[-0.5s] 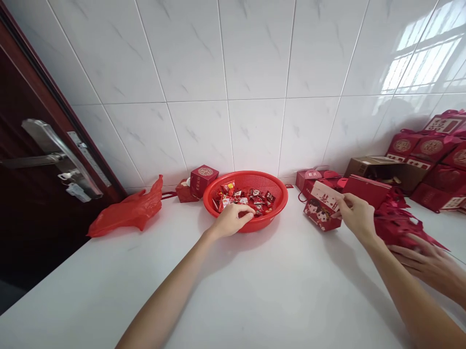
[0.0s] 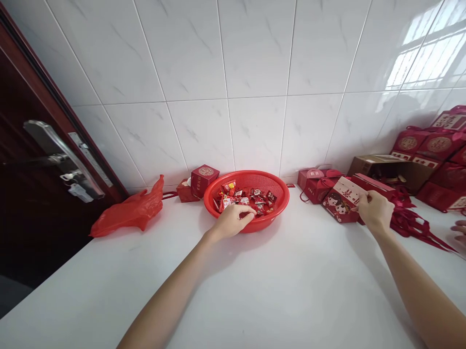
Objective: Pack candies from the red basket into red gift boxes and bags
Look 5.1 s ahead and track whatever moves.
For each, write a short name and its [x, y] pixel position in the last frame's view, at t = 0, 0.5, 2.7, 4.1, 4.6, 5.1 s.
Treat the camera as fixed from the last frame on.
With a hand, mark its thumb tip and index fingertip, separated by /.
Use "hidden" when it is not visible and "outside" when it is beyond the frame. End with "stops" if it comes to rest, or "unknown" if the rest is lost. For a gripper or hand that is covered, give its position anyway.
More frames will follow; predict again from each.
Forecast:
red gift box with gold round emblem: [204, 180] [204, 180] [208, 179] [297, 187] [277, 225] [273, 215]
left hand: [253, 214]/[258, 217] [253, 214]/[258, 217] [190, 168]/[190, 167] [226, 181]/[226, 180] [269, 255]/[265, 191] [277, 244]/[262, 189]

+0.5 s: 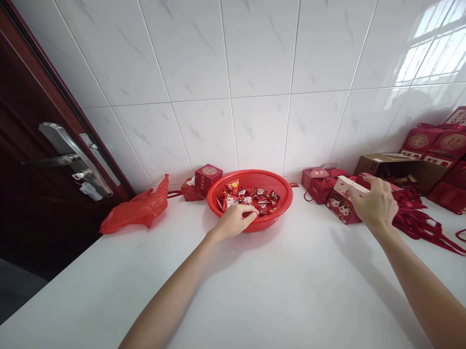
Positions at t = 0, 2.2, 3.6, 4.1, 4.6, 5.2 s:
red gift box with gold round emblem: [208, 179] [211, 178] [300, 187] [280, 225] [276, 215] [280, 217]
left hand: [256, 213]/[260, 216] [194, 167]/[194, 166] [229, 180]/[229, 179] [271, 254]/[267, 191] [280, 244]/[265, 189] [282, 247]/[266, 191]

